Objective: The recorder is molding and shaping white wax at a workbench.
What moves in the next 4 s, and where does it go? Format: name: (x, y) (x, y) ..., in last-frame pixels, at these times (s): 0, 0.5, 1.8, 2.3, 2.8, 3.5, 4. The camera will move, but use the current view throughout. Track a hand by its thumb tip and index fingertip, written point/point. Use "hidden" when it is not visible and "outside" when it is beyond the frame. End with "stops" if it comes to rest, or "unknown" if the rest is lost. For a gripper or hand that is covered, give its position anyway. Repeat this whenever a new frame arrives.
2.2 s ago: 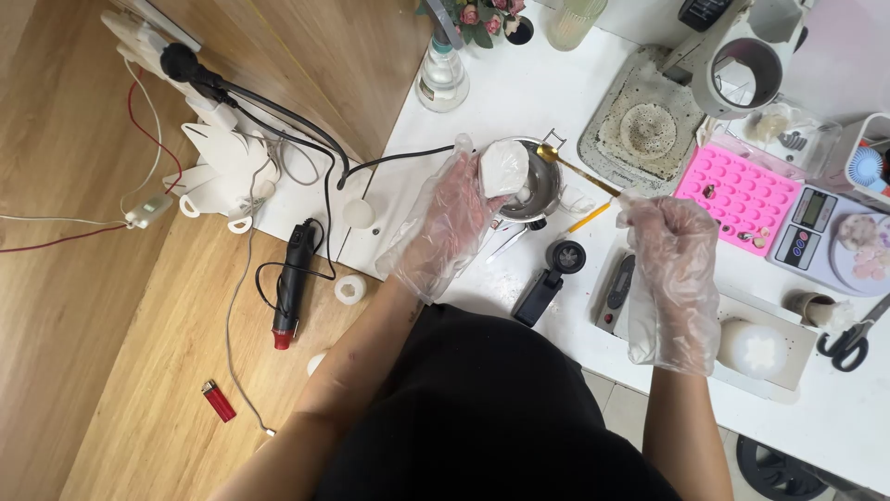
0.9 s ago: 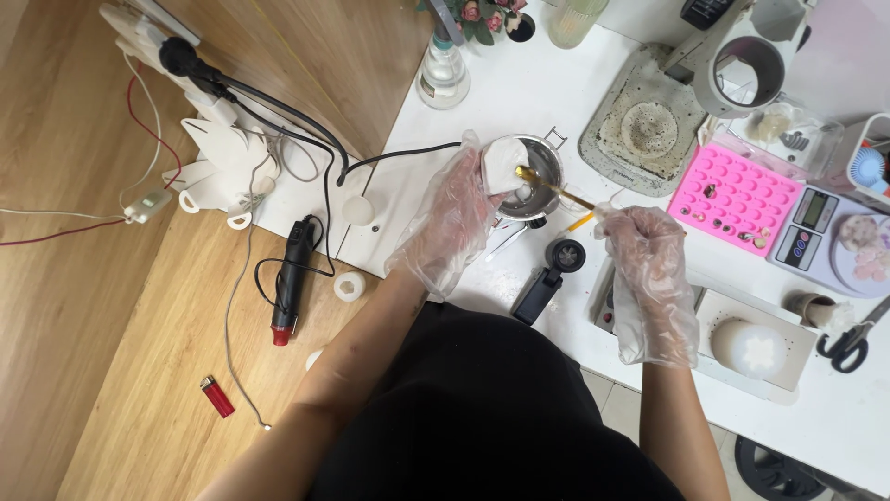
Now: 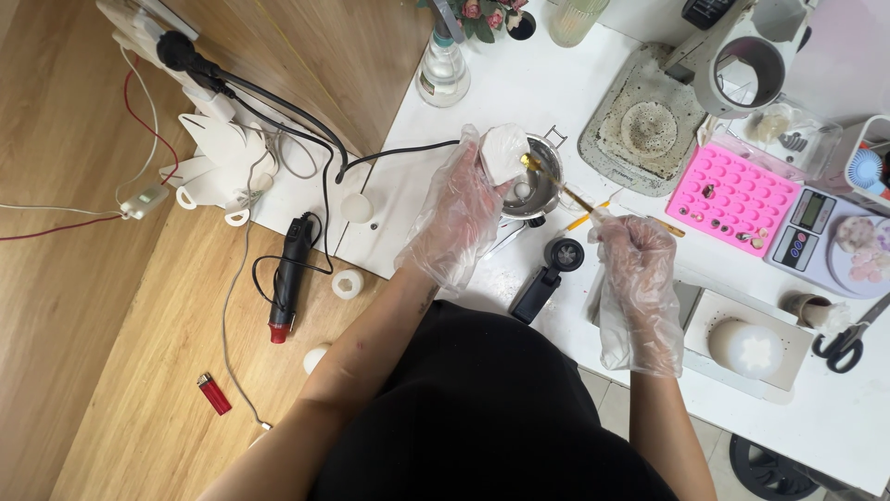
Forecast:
white wax block: (503, 153) (507, 154) (503, 155) (471, 166) (500, 177) (514, 170) (479, 170)
long gold spoon: (572, 193) (551, 202) (575, 193) (547, 190) (557, 196) (563, 199) (550, 190)
left hand: (468, 144)/(494, 132) (469, 141)/(494, 136) (461, 142)/(499, 139) (427, 150)/(468, 151) (462, 149)/(498, 160) (474, 142)/(507, 151) (440, 144)/(471, 150)
right hand: (605, 220)/(594, 240) (594, 232)/(587, 246) (599, 224)/(595, 254) (566, 196)/(562, 202) (600, 222)/(593, 241) (598, 228)/(591, 250) (565, 197)/(567, 217)

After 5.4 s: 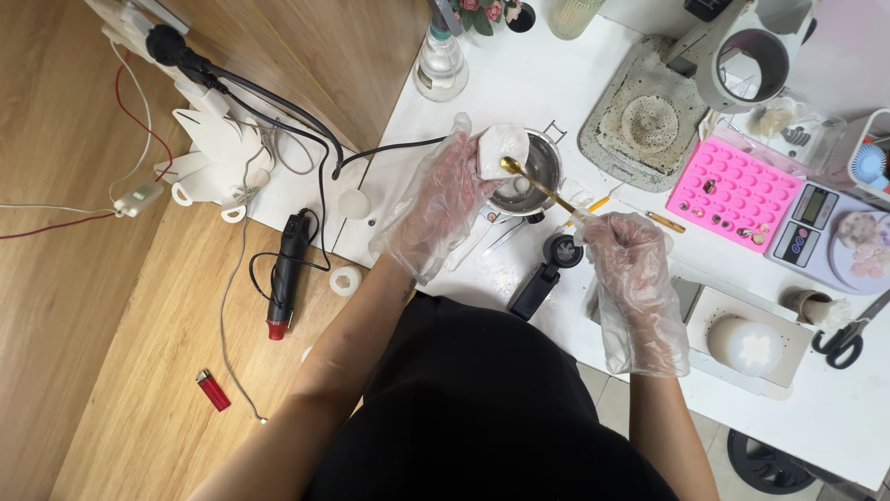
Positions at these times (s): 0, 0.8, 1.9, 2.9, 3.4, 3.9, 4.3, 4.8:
white wax block: (502, 152) (468, 175) (506, 172) (462, 177) (499, 176) (496, 172) (494, 172) (480, 180)
left hand: (457, 135)/(490, 131) (428, 156)/(456, 155) (465, 145)/(499, 146) (423, 147)/(459, 154) (454, 150)/(493, 153) (447, 157)/(484, 147) (447, 149)/(486, 151) (447, 152)/(477, 153)
right hand: (591, 227)/(586, 246) (564, 198)/(567, 214) (593, 223)/(587, 238) (575, 212)/(575, 222) (595, 206)/(587, 225) (593, 212)/(592, 230) (592, 210)/(591, 230) (580, 185)/(582, 207)

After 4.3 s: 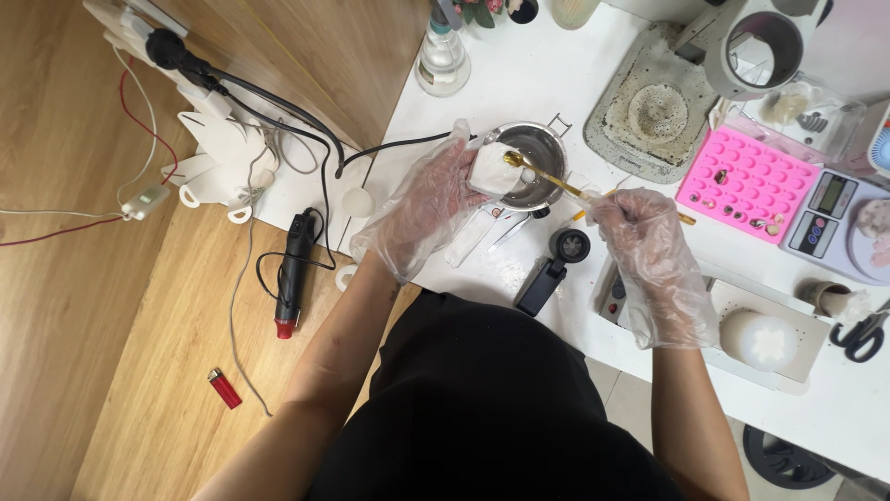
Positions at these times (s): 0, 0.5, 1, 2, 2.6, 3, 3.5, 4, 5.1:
white wax block: (496, 168) (483, 177) (478, 177) (507, 171) (512, 162) (513, 161) (504, 158) (467, 162) (526, 168)
long gold spoon: (559, 182) (564, 175) (558, 176) (553, 173) (554, 175) (547, 178) (580, 152) (543, 182) (572, 177)
left hand: (448, 147)/(488, 148) (448, 150)/(479, 150) (443, 146)/(472, 153) (465, 136)/(503, 140) (461, 147)/(491, 131) (465, 135)/(491, 131) (457, 131)/(493, 135) (425, 140)/(460, 142) (491, 133)/(530, 142)
right hand: (596, 205)/(596, 225) (585, 179)/(587, 202) (589, 199)/(597, 218) (595, 195)/(596, 213) (599, 198)/(593, 217) (594, 203)/(591, 217) (618, 173)/(617, 202) (567, 206)/(559, 195) (615, 207)/(606, 222)

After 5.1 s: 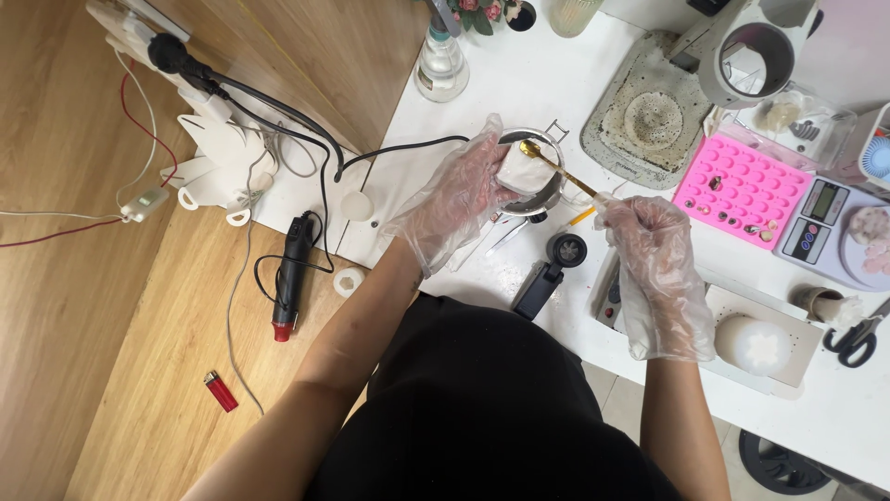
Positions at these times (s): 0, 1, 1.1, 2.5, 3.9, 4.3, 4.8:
white wax block: (526, 168) (525, 152) (526, 150) (518, 136) (495, 166) (497, 161) (496, 151)
long gold spoon: (572, 178) (573, 176) (566, 182) (558, 185) (550, 174) (552, 166) (562, 173)
left hand: (491, 133)/(530, 143) (483, 126)/(512, 128) (483, 128)/(510, 130) (473, 120)/(500, 112) (449, 137)/(489, 143) (448, 132)/(486, 142) (446, 130)/(477, 126)
right hand: (614, 209)/(605, 224) (613, 203)/(602, 218) (613, 206)/(600, 222) (596, 208)/(595, 235) (589, 193)/(590, 218) (590, 188)/(589, 211) (603, 197)/(601, 220)

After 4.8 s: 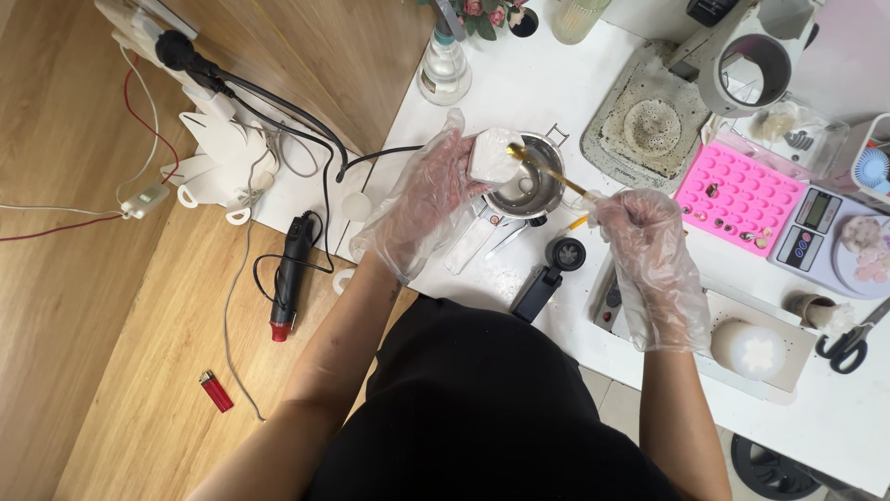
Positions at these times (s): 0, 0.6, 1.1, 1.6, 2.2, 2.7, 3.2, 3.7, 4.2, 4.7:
white wax block: (495, 156) (500, 146) (502, 144) (489, 144) (474, 156) (499, 155) (504, 166) (478, 171) (473, 171) (497, 175)
left hand: (446, 135)/(476, 131) (452, 127)/(481, 120) (456, 126)/(488, 121) (443, 127)/(472, 122) (435, 128)/(469, 133) (459, 130)/(491, 135) (463, 135)/(494, 137) (454, 132)/(484, 150) (451, 132)/(482, 153) (477, 134)/(505, 153)
right hand: (601, 202)/(599, 224) (600, 206)/(590, 225) (605, 211)/(599, 222) (598, 198)/(592, 212) (598, 203)/(596, 222) (612, 210)/(611, 225) (614, 198)/(608, 213) (581, 196)/(582, 210) (595, 197)/(596, 218) (614, 207)/(612, 219)

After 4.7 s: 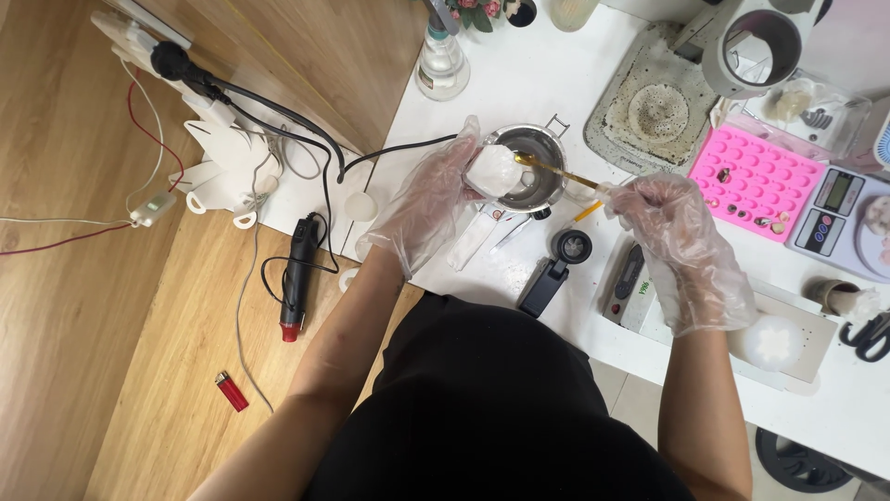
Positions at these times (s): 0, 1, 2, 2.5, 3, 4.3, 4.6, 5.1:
white wax block: (494, 170) (492, 163) (468, 174) (504, 185) (501, 173) (509, 139) (513, 134) (515, 131)
long gold spoon: (569, 175) (564, 190) (547, 183) (558, 178) (567, 178) (563, 162) (554, 160) (551, 154)
left hand: (470, 129)/(502, 148) (463, 129)/(492, 142) (440, 135)/(468, 150) (486, 132)/(510, 156) (479, 121)/(492, 140) (463, 116)/(492, 119) (457, 118)/(500, 117) (458, 114)/(504, 113)
right hand: (617, 199)/(616, 211) (618, 211)/(617, 215) (580, 191)/(582, 208) (607, 203)/(608, 219) (614, 204)/(617, 223) (616, 189)/(613, 205) (601, 184)/(603, 208) (595, 175)/(605, 195)

